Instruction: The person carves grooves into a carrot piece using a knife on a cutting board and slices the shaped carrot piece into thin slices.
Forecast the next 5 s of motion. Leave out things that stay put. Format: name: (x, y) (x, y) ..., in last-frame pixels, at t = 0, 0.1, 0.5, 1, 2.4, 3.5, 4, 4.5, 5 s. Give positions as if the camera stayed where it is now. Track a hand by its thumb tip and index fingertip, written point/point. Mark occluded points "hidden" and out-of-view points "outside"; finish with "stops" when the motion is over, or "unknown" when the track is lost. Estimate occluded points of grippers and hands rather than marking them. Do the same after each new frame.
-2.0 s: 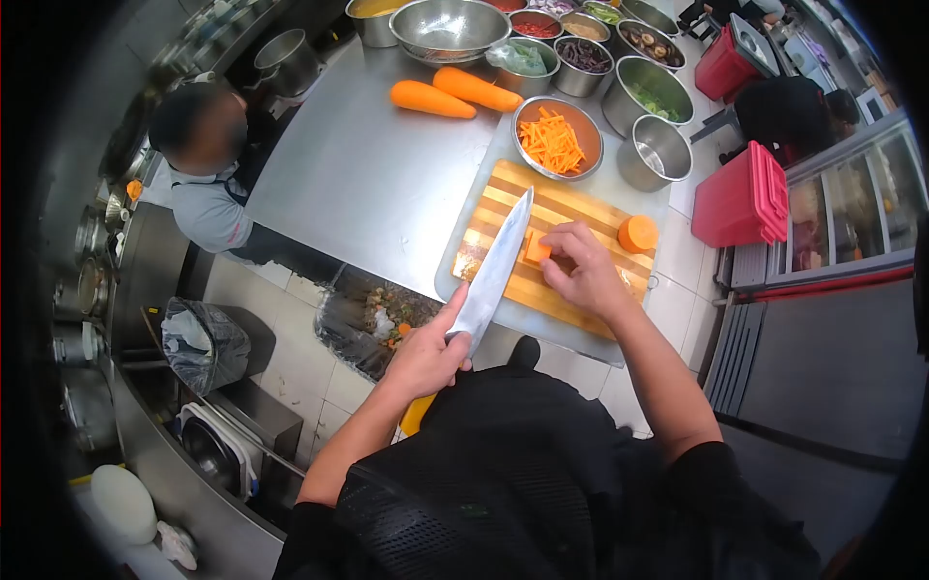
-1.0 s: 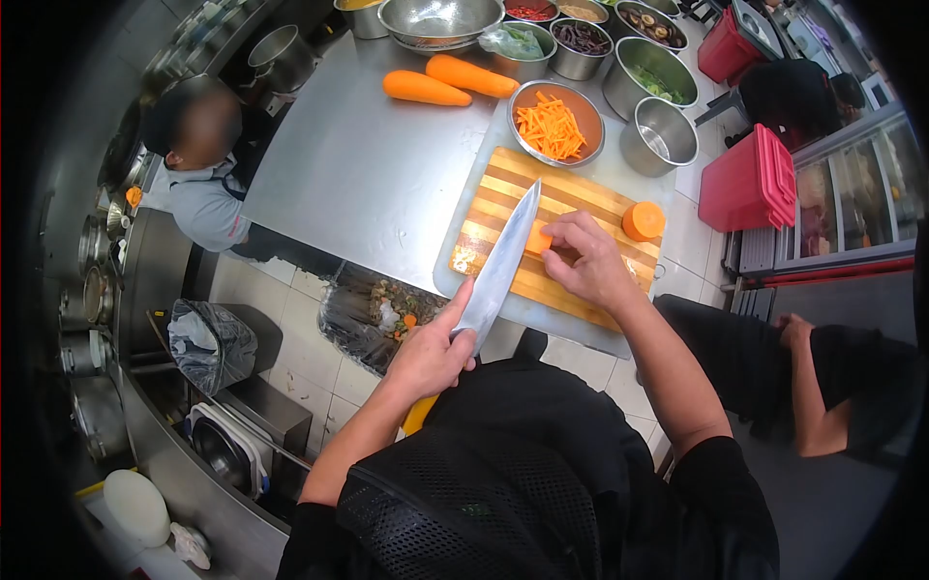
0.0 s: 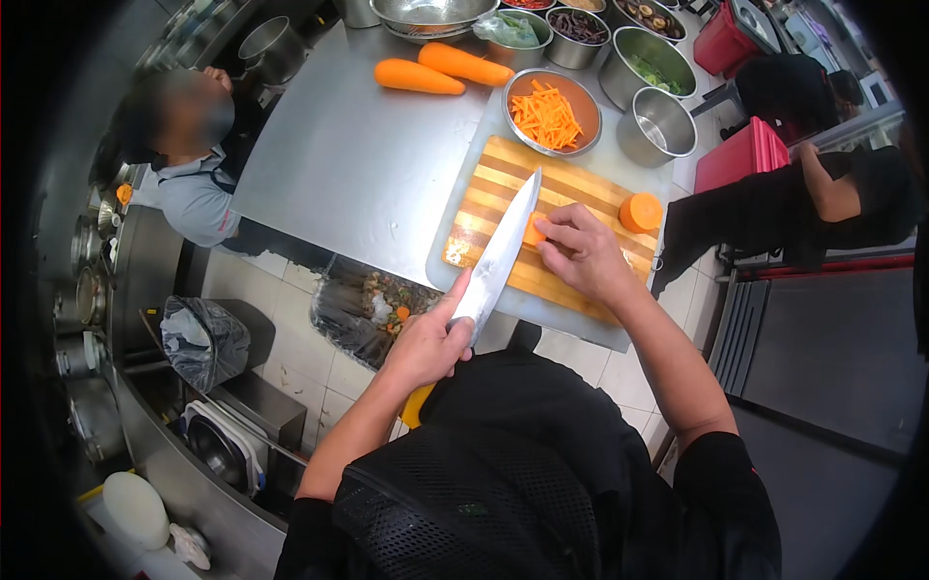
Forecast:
chef's knife with yellow handle: (483, 287) (485, 287) (488, 287) (494, 283) (488, 292) (500, 278) (498, 278) (479, 270) (472, 251)
left hand: (468, 324)/(463, 274) (469, 323)/(464, 272) (475, 321)/(468, 270) (480, 317)/(470, 266) (470, 330)/(460, 274) (484, 313)/(478, 257) (481, 312)/(476, 257) (470, 299)/(466, 250) (460, 298)/(444, 243)
right hand: (545, 247)/(538, 226) (544, 248)/(537, 226) (545, 248)/(535, 228) (544, 248)/(533, 228) (543, 249)/(534, 230) (542, 250)/(535, 228) (544, 250)/(536, 229) (544, 249)/(537, 229) (526, 206)/(535, 221)

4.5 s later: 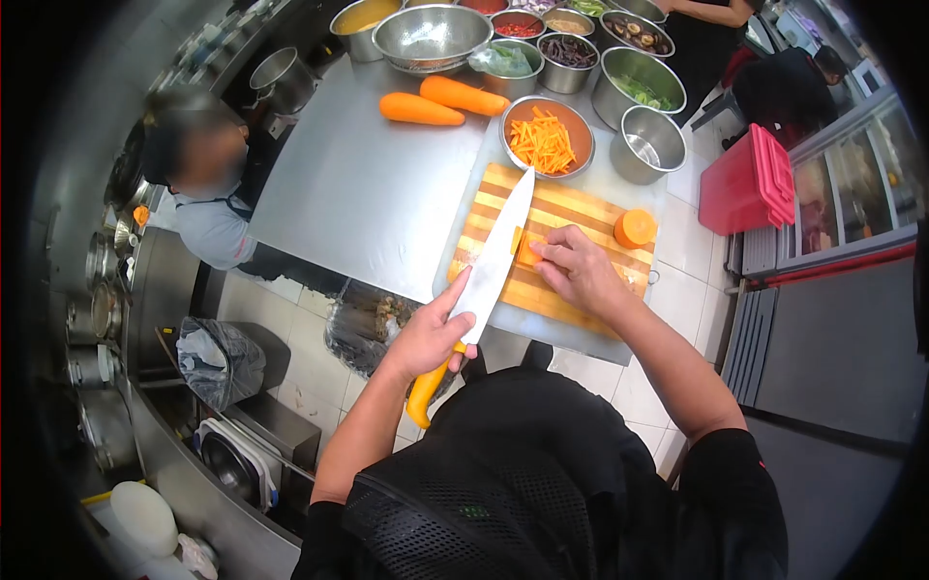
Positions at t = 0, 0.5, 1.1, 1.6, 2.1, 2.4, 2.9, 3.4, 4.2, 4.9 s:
chef's knife with yellow handle: (480, 290) (473, 273) (460, 321) (459, 315) (461, 317) (461, 317) (458, 318) (458, 320) (476, 310) (482, 303)
carved carrot piece: (530, 251) (529, 252) (535, 242) (543, 231) (540, 231) (540, 229) (535, 236) (541, 236) (524, 256) (524, 260)
left hand: (472, 317)/(469, 272) (463, 316)/(447, 265) (450, 362)/(440, 316) (449, 359)/(439, 311) (451, 360)/(439, 311) (451, 360)/(437, 312) (451, 360)/(436, 313) (451, 365)/(447, 328) (458, 355)/(454, 300) (463, 346)/(460, 292)
right hand: (542, 269)/(535, 249) (521, 228)/(531, 242) (536, 262)/(543, 227) (543, 241)/(552, 224) (539, 258)/(553, 221) (536, 254)/(555, 216) (546, 250)/(556, 206) (544, 253)/(552, 230) (528, 277)/(536, 259) (529, 276)/(533, 256)

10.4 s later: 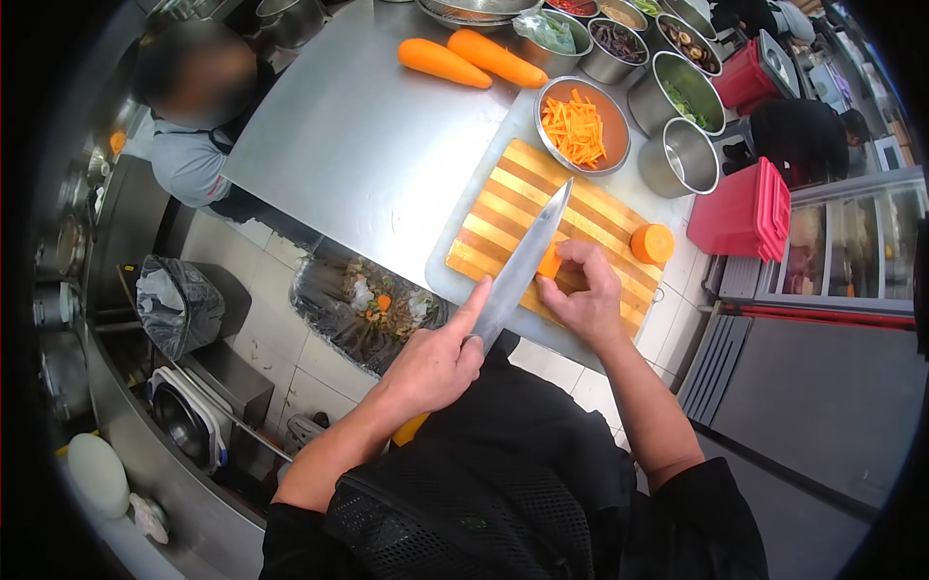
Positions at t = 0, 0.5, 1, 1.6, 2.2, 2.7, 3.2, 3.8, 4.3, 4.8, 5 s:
chef's knife with yellow handle: hidden (500, 301) (497, 306) (502, 302) (477, 292) (479, 296) (513, 291) (460, 287) (466, 301) (491, 302) (494, 301)

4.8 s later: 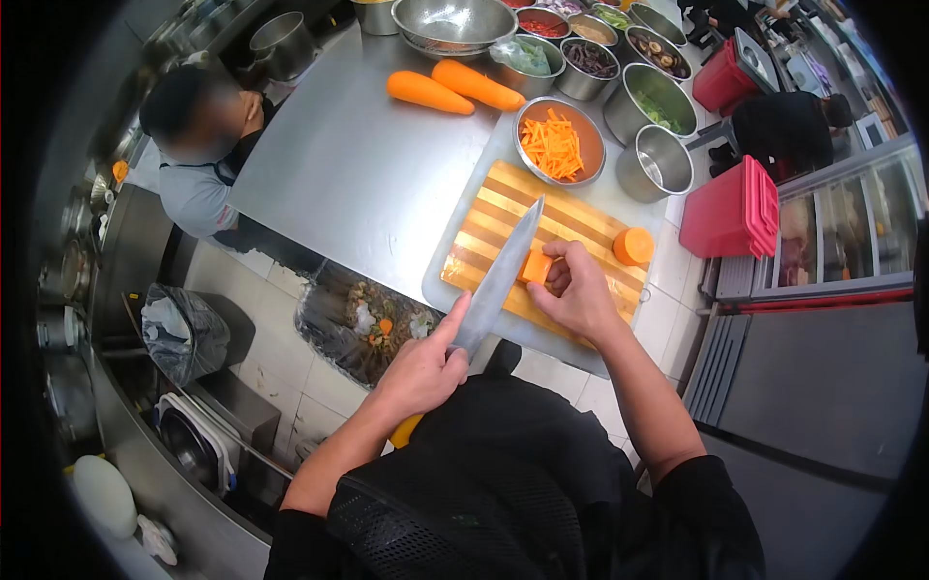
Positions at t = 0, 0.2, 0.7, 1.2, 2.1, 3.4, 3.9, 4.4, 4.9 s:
chef's knife with yellow handle: (483, 309) (486, 308) (490, 306) (491, 307) (495, 307) (489, 317) (493, 315) (493, 315) (503, 309)
left hand: (459, 353)/(460, 293) (462, 355)/(462, 294) (467, 350)/(467, 291) (466, 350)/(468, 290) (473, 348)/(473, 286) (461, 359)/(463, 300) (470, 357)/(470, 295) (467, 355)/(470, 295) (477, 344)/(481, 284)

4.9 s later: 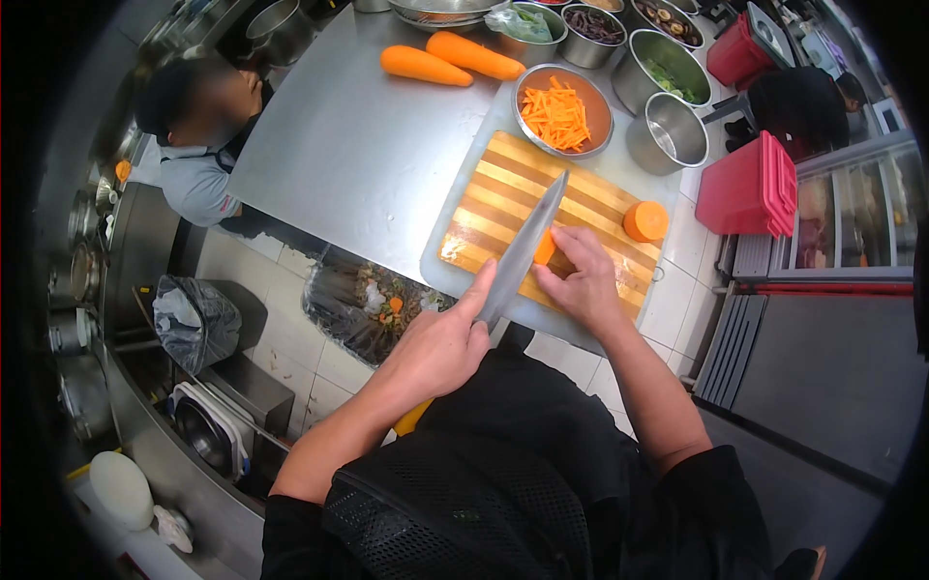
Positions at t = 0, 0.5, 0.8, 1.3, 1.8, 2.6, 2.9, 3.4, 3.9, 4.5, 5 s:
chef's knife with yellow handle: (502, 290) (476, 282) (472, 276) (495, 273) (451, 292) (456, 297) (455, 297) (457, 291) (460, 292) (463, 295) (506, 271)
carved carrot piece: (544, 248) (539, 241) (543, 236) (543, 237) (543, 237) (547, 227) (567, 217) (579, 217) (580, 228) (561, 241) (559, 238)
left hand: (474, 328)/(479, 264) (459, 323)/(456, 258) (453, 326)/(448, 261) (465, 337)/(458, 266) (438, 347)/(423, 285) (442, 351)/(426, 285) (442, 353)/(425, 289) (439, 351)/(425, 286) (443, 354)/(429, 287) (438, 350)/(436, 283) (463, 342)/(484, 273)
right hand: (538, 267)/(551, 230) (540, 260)/(552, 228) (549, 241)/(558, 227) (537, 237)/(543, 247) (550, 225)/(567, 174) (540, 242)/(562, 206) (562, 232)/(572, 200) (577, 233)/(580, 199) (585, 240)/(580, 208) (555, 253)/(566, 217) (558, 249)/(567, 229)

